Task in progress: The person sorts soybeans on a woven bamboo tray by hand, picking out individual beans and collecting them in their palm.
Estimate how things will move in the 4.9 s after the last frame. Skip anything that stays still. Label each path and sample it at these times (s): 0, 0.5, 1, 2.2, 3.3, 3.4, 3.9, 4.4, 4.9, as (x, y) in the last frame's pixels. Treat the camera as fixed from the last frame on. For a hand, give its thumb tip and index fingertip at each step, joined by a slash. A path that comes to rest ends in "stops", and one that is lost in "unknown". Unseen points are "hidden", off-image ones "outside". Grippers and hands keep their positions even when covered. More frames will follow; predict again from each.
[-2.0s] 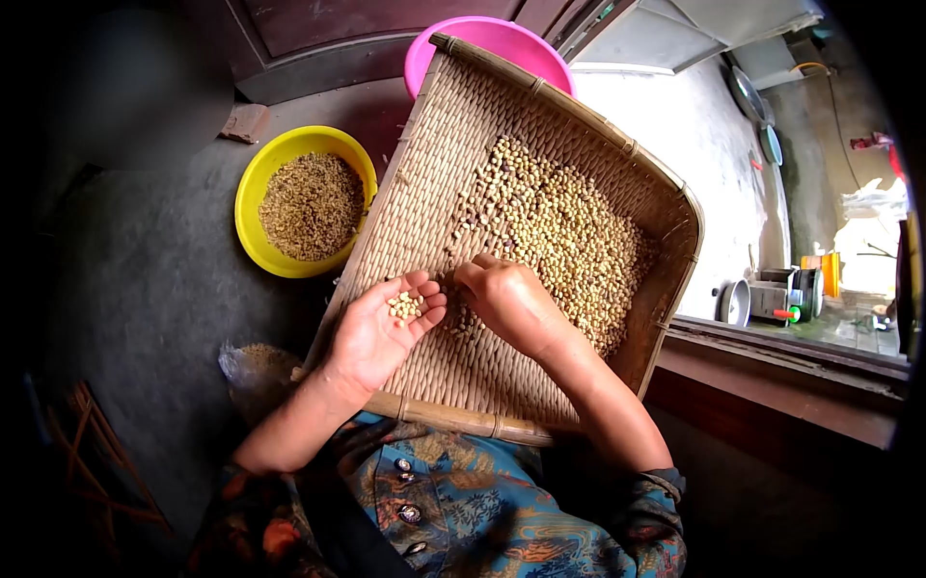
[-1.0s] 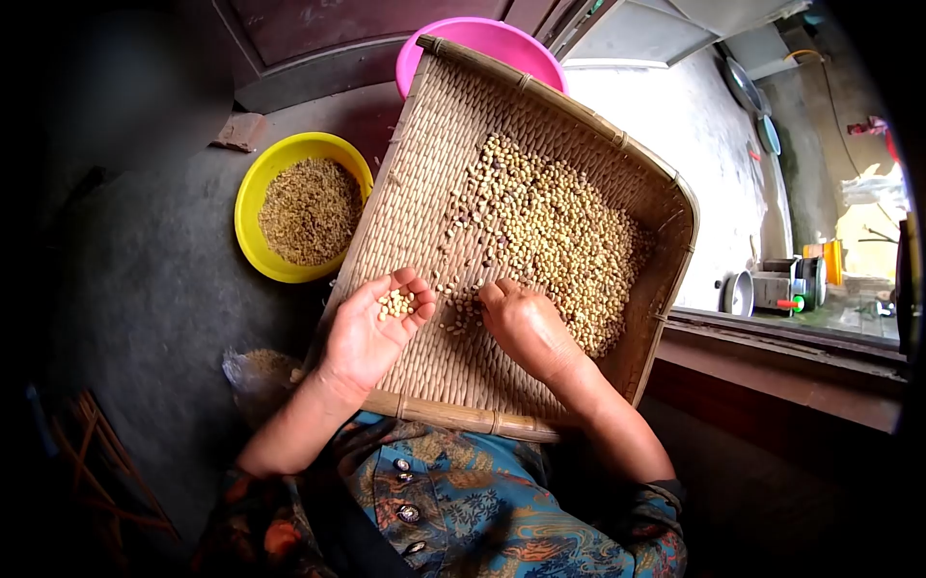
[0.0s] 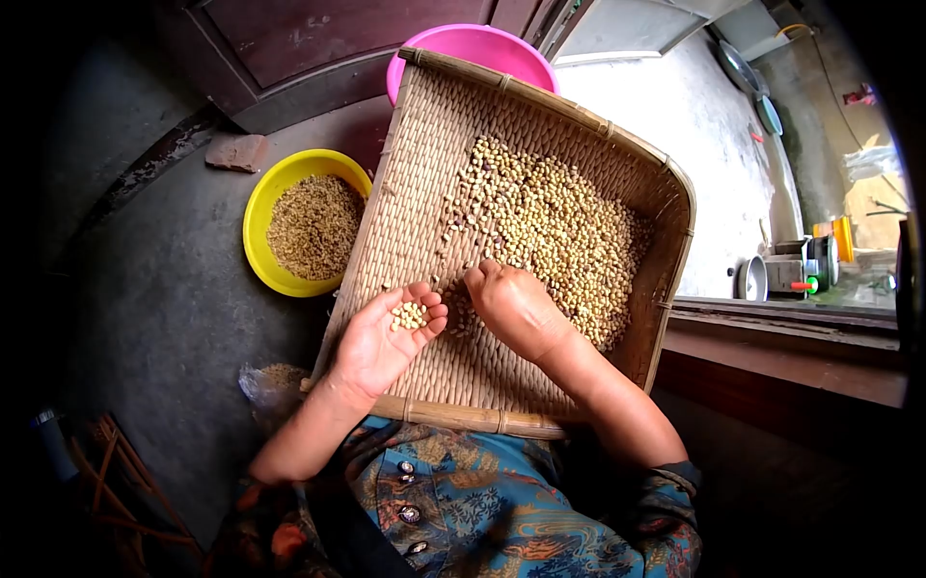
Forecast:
handful of soybeans: (409, 315) (408, 317) (384, 310) (381, 306) (375, 307) (378, 308) (364, 305) (358, 304) (348, 306)
left hand: (396, 290)/(421, 288) (400, 294)/(422, 289) (374, 287)/(393, 281) (368, 283)/(387, 277) (361, 283)/(381, 278) (363, 284)/(383, 278) (348, 281)/(365, 275) (343, 281)/(360, 274) (331, 282)/(346, 275)
right hand: (487, 291)/(485, 288) (491, 299)/(490, 288) (497, 321)/(495, 315) (472, 316)/(472, 309) (452, 287)/(449, 283) (448, 291)/(444, 285) (439, 277)/(435, 271) (421, 326)/(420, 319) (426, 332)/(422, 325)

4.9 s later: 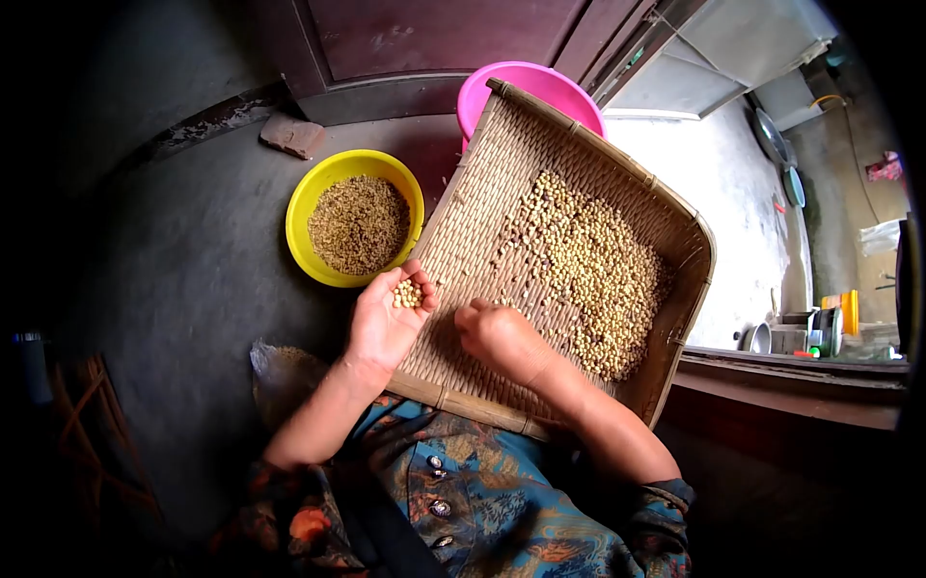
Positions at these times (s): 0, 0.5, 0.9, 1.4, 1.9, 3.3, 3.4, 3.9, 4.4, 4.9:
woven bamboo tray: (547, 270) (547, 270) (547, 270) (564, 275) (564, 284) stops
handful of soybeans: (408, 293) (375, 290) (410, 293) hidden hidden hidden hidden hidden hidden hidden
left hand: (396, 268)/(412, 265) (361, 264)/(377, 258) (397, 267)/(417, 267) outside (533, 246)/(556, 241) (506, 331)/(513, 323) (502, 330)/(510, 321) (501, 325)/(511, 315) (525, 300)/(529, 302) (507, 338)/(510, 330)
right hand: (472, 331)/(468, 325) (421, 331)/(421, 320) (449, 317)/(448, 292) (531, 398)/(536, 381) (544, 407)/(551, 400) (552, 403)/(556, 398) stops

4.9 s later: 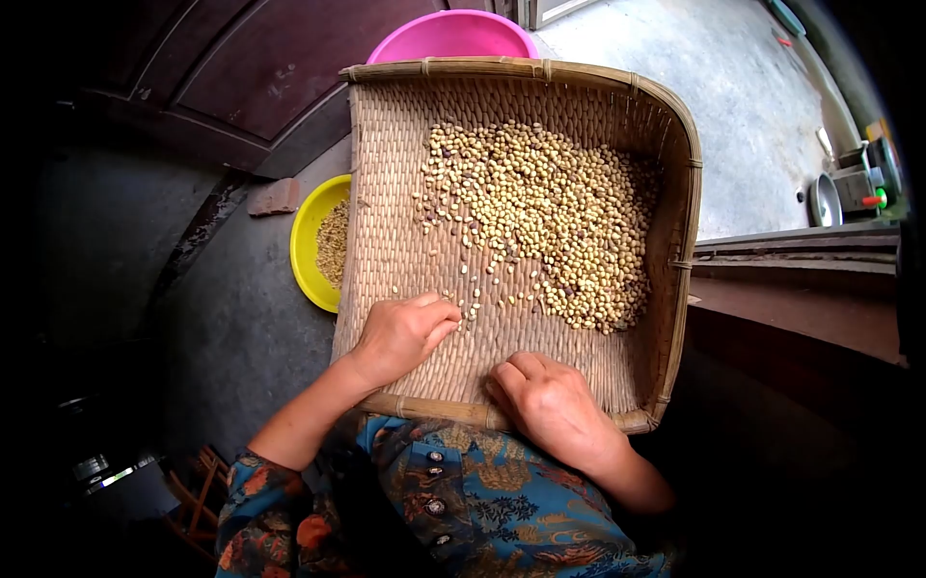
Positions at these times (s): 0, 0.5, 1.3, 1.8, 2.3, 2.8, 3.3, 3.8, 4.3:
left hand: (453, 328)/(452, 319) (440, 334)/(433, 330) (526, 302)/(520, 290) (532, 285)/(528, 273) (545, 290)/(532, 276) (493, 158)/(485, 166) (466, 237)/(474, 223) (412, 289)/(438, 274) (446, 327)/(470, 323)
right hand: (515, 395)/(512, 383) (507, 393)/(510, 385) (503, 391)/(512, 385) (508, 392)/(513, 385) (504, 389)/(514, 385) (494, 391)/(505, 383) (495, 389)/(503, 381) (516, 411)/(506, 385) unknown

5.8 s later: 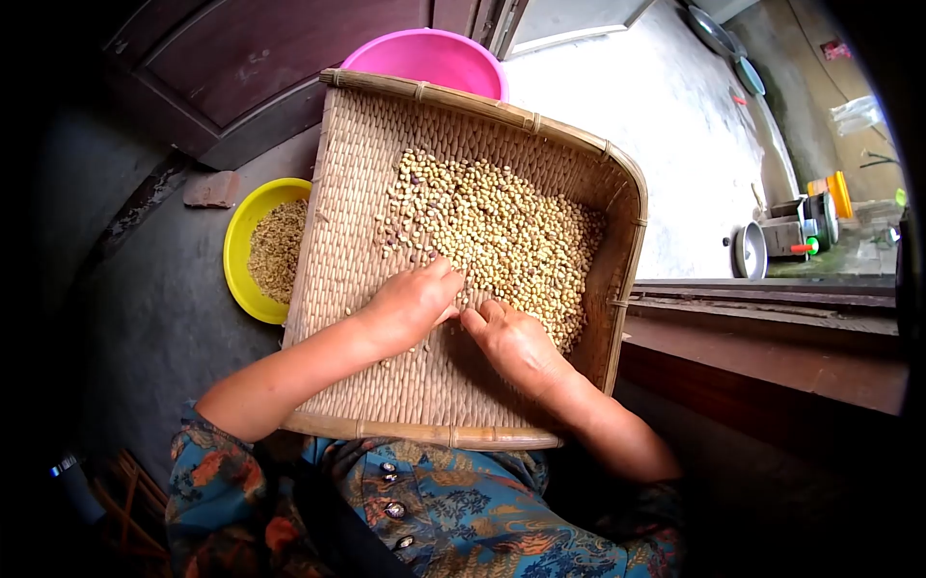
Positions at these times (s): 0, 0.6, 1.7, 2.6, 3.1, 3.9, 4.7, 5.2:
small handful of soybeans: hidden hidden (432, 312) (373, 310) (377, 320) (385, 319) stops
left hand: (452, 312)/(455, 289) (445, 321)/(453, 291) (435, 316)/(442, 304) (368, 283)/(375, 295) (372, 297)/(383, 308) (374, 293)/(406, 291) (356, 279)/(404, 274) (367, 285)/(403, 282)
right hand: (483, 333)/(477, 320) (477, 320)/(479, 310) (446, 321)/(448, 312) (442, 328)/(443, 299) (451, 310)/(452, 304) (449, 302)/(448, 294) (453, 334)/(453, 327) (446, 318)/(443, 308)

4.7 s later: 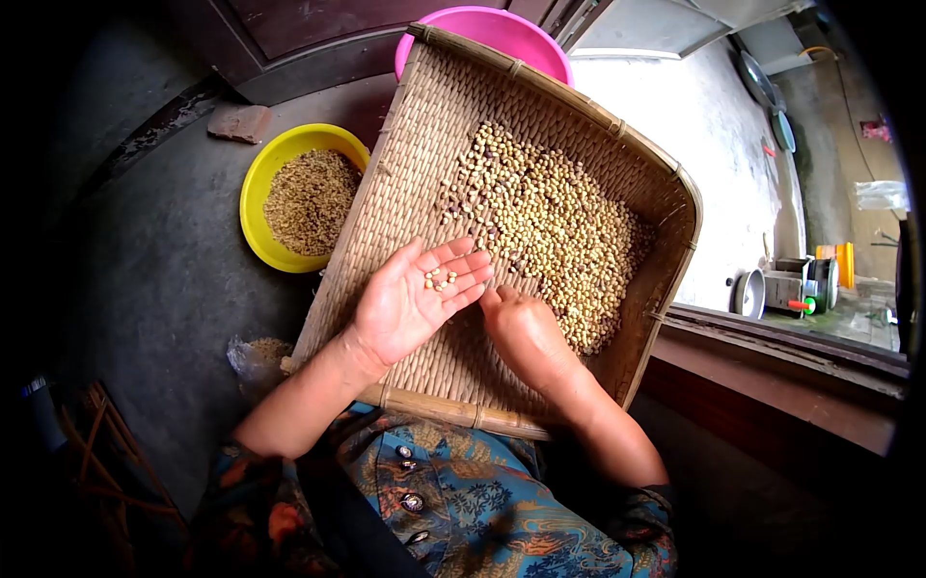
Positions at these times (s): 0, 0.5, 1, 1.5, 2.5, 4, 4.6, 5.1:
small handful of soybeans: (438, 279) (438, 282) (368, 232) (388, 247) (377, 249) (398, 273) (415, 289) (411, 286)
left hand: (416, 238)/(469, 243) (426, 247)/(466, 251) (343, 205)/(368, 200) (366, 217)/(398, 214) (365, 220)/(385, 219) (400, 245)/(423, 237) (415, 267)/(436, 265) (410, 262)/(431, 258)
right hand: (497, 315)/(499, 308) (518, 297)/(514, 286) (474, 315)/(470, 300) (454, 313)/(454, 306) (481, 305)/(464, 280) (493, 293)/(490, 282) (489, 306)/(490, 301) (480, 309)/(479, 303)

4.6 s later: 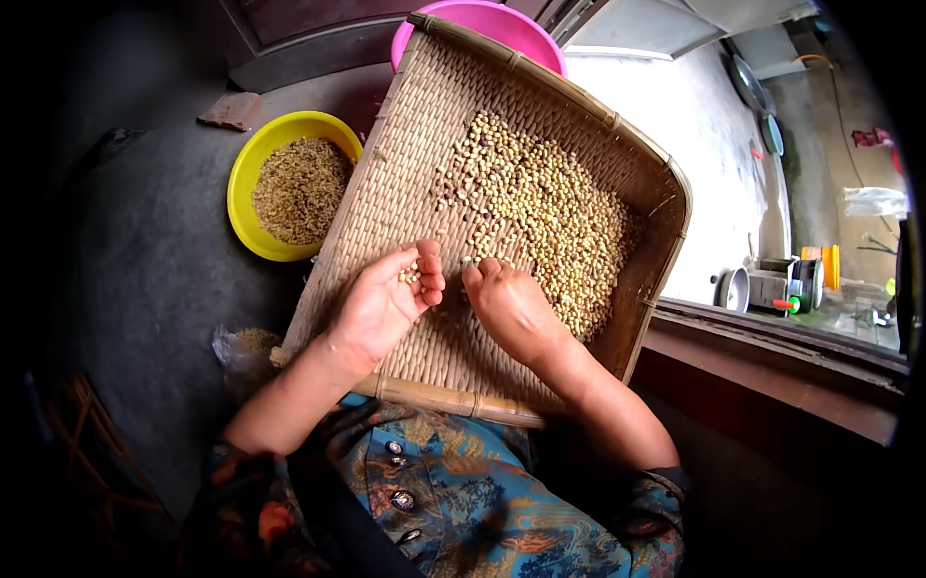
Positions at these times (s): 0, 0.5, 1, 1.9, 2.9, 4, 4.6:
left hand: (410, 250)/(432, 249) (405, 246)/(426, 242) (402, 240)/(425, 242) (417, 248)/(441, 253) (397, 237)/(415, 240) (400, 240)/(422, 244) (407, 243)/(426, 249)
right hand: (483, 292)/(483, 287) (473, 295)/(473, 289) (495, 299)/(494, 285) (506, 305)/(507, 283) (520, 292)/(509, 273) (518, 265)/(517, 254) (511, 258)/(511, 250)

